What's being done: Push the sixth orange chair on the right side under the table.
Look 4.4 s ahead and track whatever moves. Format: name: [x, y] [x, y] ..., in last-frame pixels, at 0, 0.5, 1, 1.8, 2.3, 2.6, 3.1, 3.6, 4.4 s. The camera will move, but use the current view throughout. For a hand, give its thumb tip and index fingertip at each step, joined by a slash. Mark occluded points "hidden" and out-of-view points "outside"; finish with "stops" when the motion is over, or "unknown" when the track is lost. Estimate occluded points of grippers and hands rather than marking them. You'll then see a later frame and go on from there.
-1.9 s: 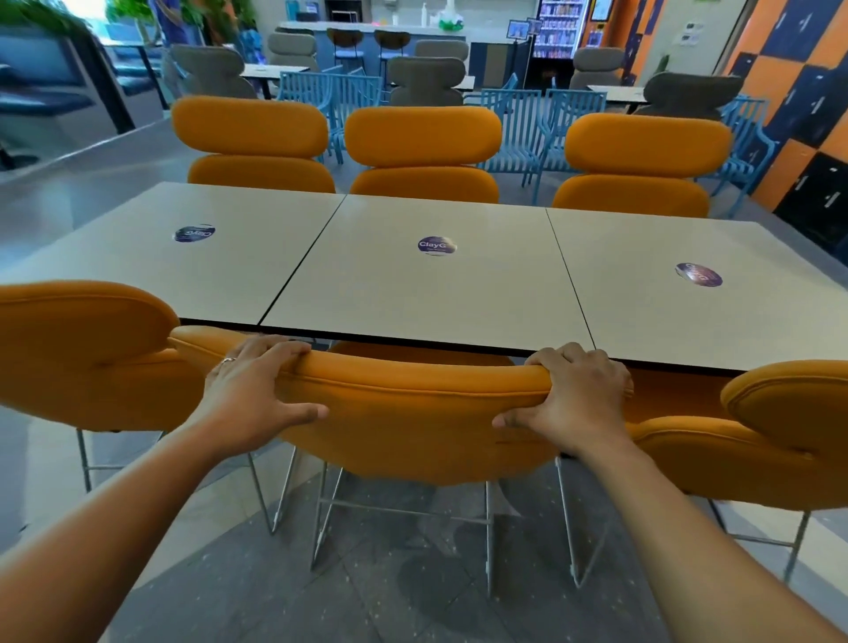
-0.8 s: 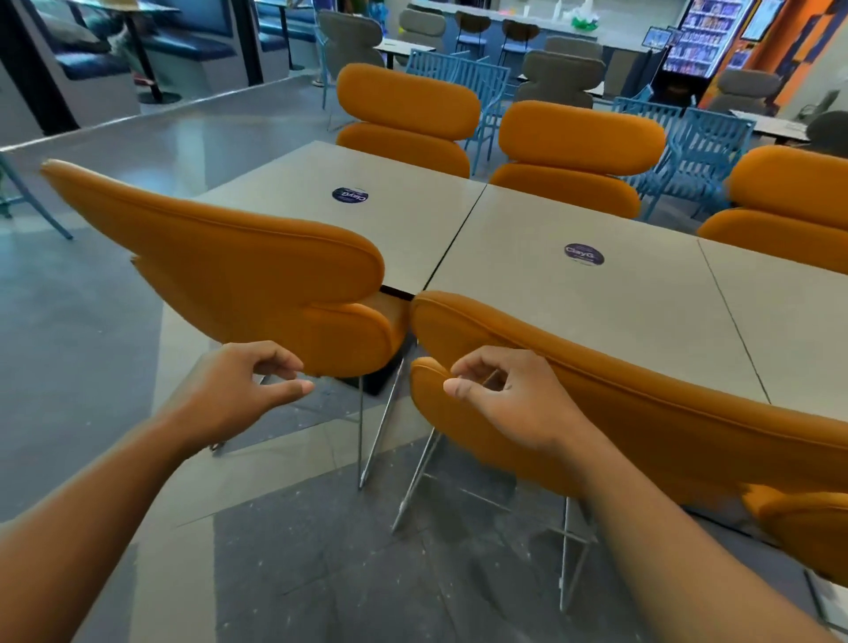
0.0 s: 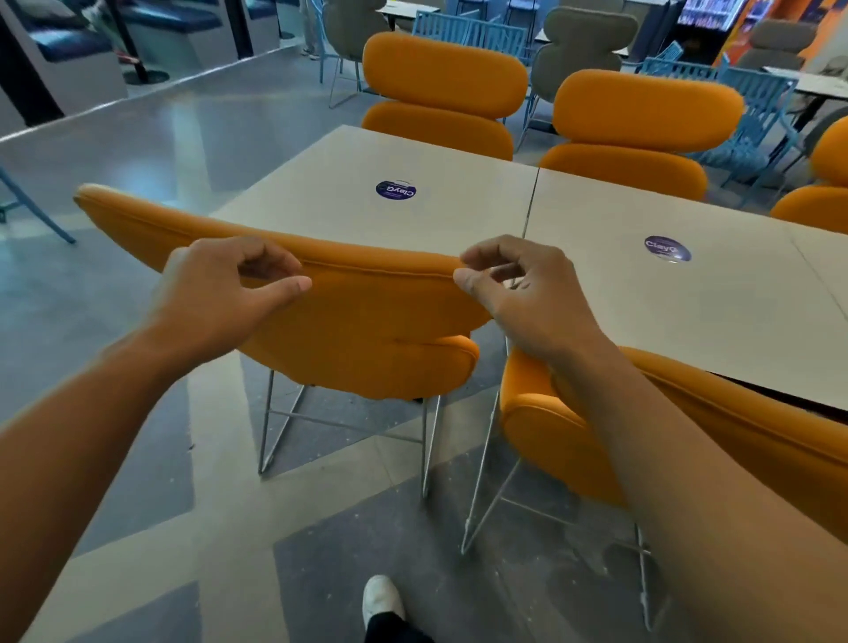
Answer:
orange padded chair: [338, 318] [328, 321] [321, 326] [326, 323] [322, 316] [308, 311] [301, 312] [298, 320] [288, 323]
left hand: [315, 273]/[300, 264] [289, 225]/[276, 208] [249, 230]/[258, 234] [238, 266]/[227, 228] [218, 248]/[210, 213] [191, 243]/[186, 205] [178, 245]/[156, 216] [168, 250]/[150, 225] [150, 262]/[119, 228]
right hand: [460, 266]/[460, 256] [379, 257]/[396, 250] [348, 281]/[393, 261] [364, 290]/[406, 256] [327, 267]/[378, 251] [284, 262]/[342, 247] [274, 269]/[329, 250] [287, 281]/[339, 256] [269, 292]/[321, 262]

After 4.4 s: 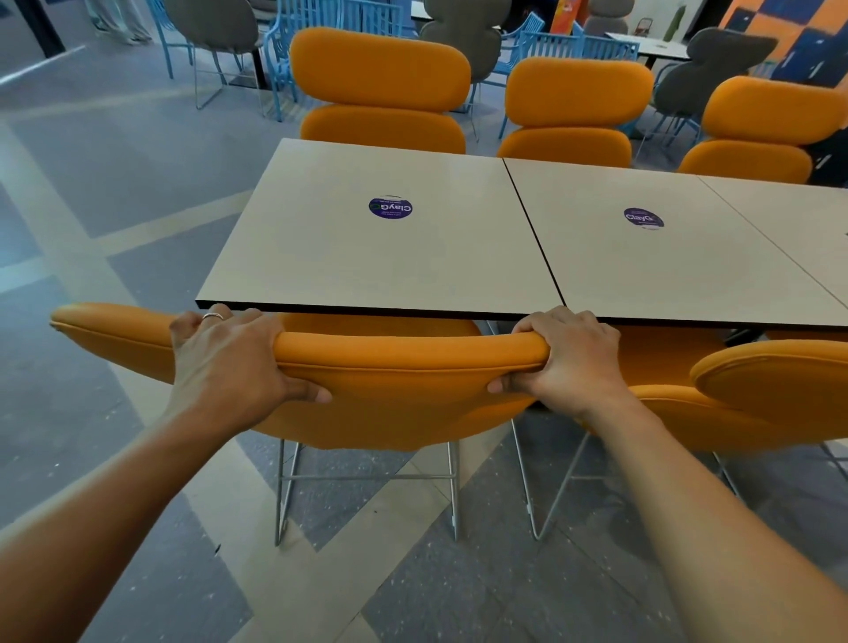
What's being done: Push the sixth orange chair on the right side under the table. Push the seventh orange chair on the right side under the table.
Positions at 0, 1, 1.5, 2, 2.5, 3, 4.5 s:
orange padded chair: [358, 384] [340, 387] [317, 388] [298, 388] [295, 389] [304, 385] [114, 293]
left hand: [337, 389]/[283, 358] [297, 372]/[277, 317] [107, 345]/[86, 294] [122, 332]/[92, 291] [127, 341]/[98, 304] [108, 337]/[104, 294] outside
right hand: [486, 381]/[511, 331] [477, 379]/[505, 329] [389, 381]/[422, 326] [322, 375]/[372, 330] [333, 382]/[379, 336] [272, 347]/[314, 314] [54, 201]/[82, 200]

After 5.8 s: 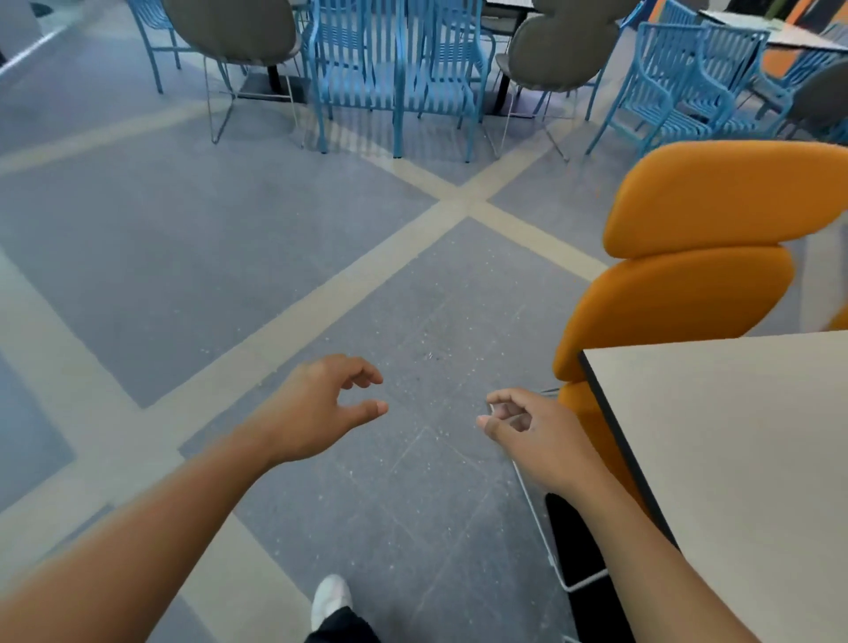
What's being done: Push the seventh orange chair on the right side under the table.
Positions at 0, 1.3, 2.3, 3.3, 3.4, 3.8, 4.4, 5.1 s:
orange padded chair: [702, 252] [702, 252] [702, 252] [677, 252] [684, 253] [685, 258] [678, 266] [687, 266]
left hand: [386, 405]/[382, 383] [498, 136]/[504, 134] [616, 106]/[627, 108] [747, 147]/[798, 147] [749, 147]/[795, 152] [732, 158]/[786, 163] [717, 164]/[768, 170] [717, 163]/[764, 172]
right hand: [482, 417]/[487, 403] [538, 156]/[550, 152] [696, 106]/[730, 100] [742, 139]/[779, 151] [743, 139]/[774, 155] [725, 142]/[744, 162] [684, 151]/[686, 180] [686, 149]/[683, 172]

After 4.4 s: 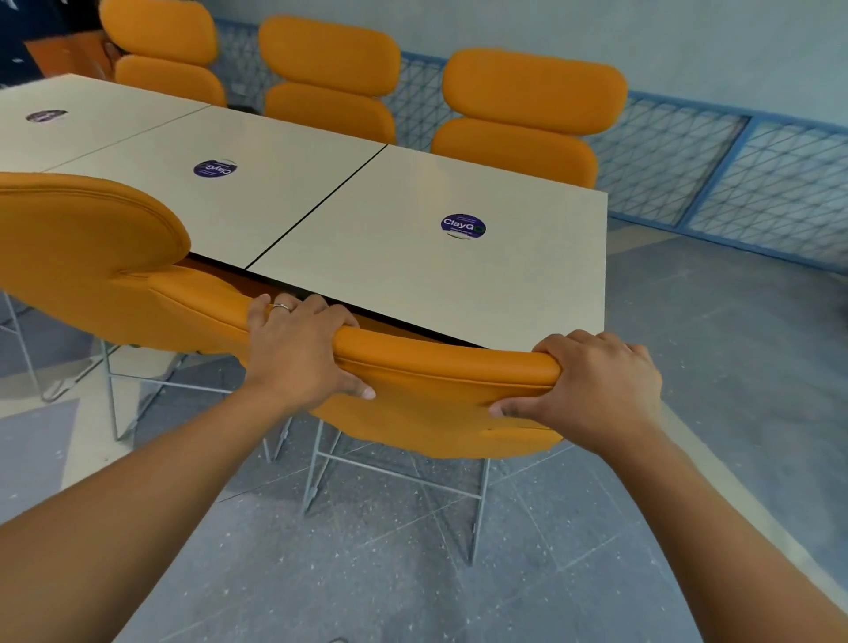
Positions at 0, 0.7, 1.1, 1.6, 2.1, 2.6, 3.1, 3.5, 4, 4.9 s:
orange padded chair: [424, 398] [411, 395] [406, 396] [375, 396] [387, 393] [386, 385] [392, 385] [379, 375] [394, 377] [387, 376]
left hand: [381, 392]/[356, 328] [377, 394]/[347, 335] [364, 395]/[337, 334] [292, 387]/[283, 332] [317, 379]/[303, 324] [311, 359]/[301, 309] [306, 363]/[298, 305] [247, 335]/[260, 262] [258, 344]/[244, 287] [248, 342]/[238, 282]
right hand: [490, 404]/[533, 365] [487, 403]/[538, 371] [473, 404]/[532, 382] [396, 424]/[478, 419] [416, 398]/[488, 385] [405, 382]/[476, 373] [396, 385]/[457, 355] [399, 382]/[458, 353] [431, 388]/[483, 351] [413, 386]/[474, 357]

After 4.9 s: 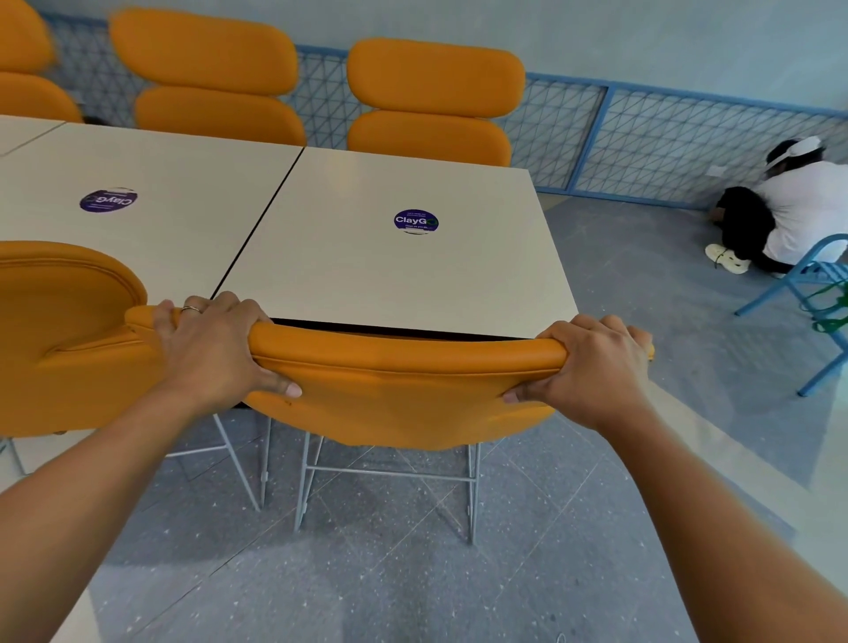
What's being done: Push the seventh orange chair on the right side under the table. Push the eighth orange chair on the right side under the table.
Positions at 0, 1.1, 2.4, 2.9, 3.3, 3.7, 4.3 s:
orange padded chair: [395, 387] [376, 386] stops
orange padded chair: [66, 338] [66, 338] outside outside outside outside outside
left hand: [303, 392]/[264, 331] [61, 371]/[57, 327] outside outside outside outside outside
right hand: [500, 391]/[535, 349] [279, 349]/[291, 339] outside outside outside outside outside

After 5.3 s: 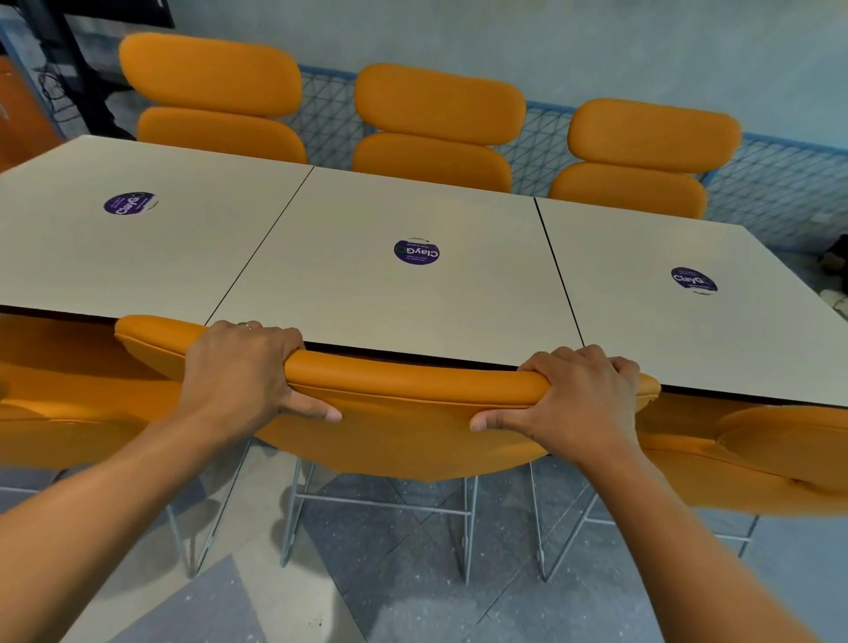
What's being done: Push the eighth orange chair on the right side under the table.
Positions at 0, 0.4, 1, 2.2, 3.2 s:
orange padded chair: [395, 418] [392, 421] [390, 422] [383, 417] [406, 432]
left hand: [349, 411]/[291, 374] [357, 421]/[296, 382] [342, 417]/[299, 372] [376, 421]/[321, 372] [370, 409]/[347, 361]
right hand: [472, 416]/[522, 381] [482, 421]/[526, 379] [476, 433]/[530, 402] [492, 422]/[538, 374] [503, 424]/[541, 376]

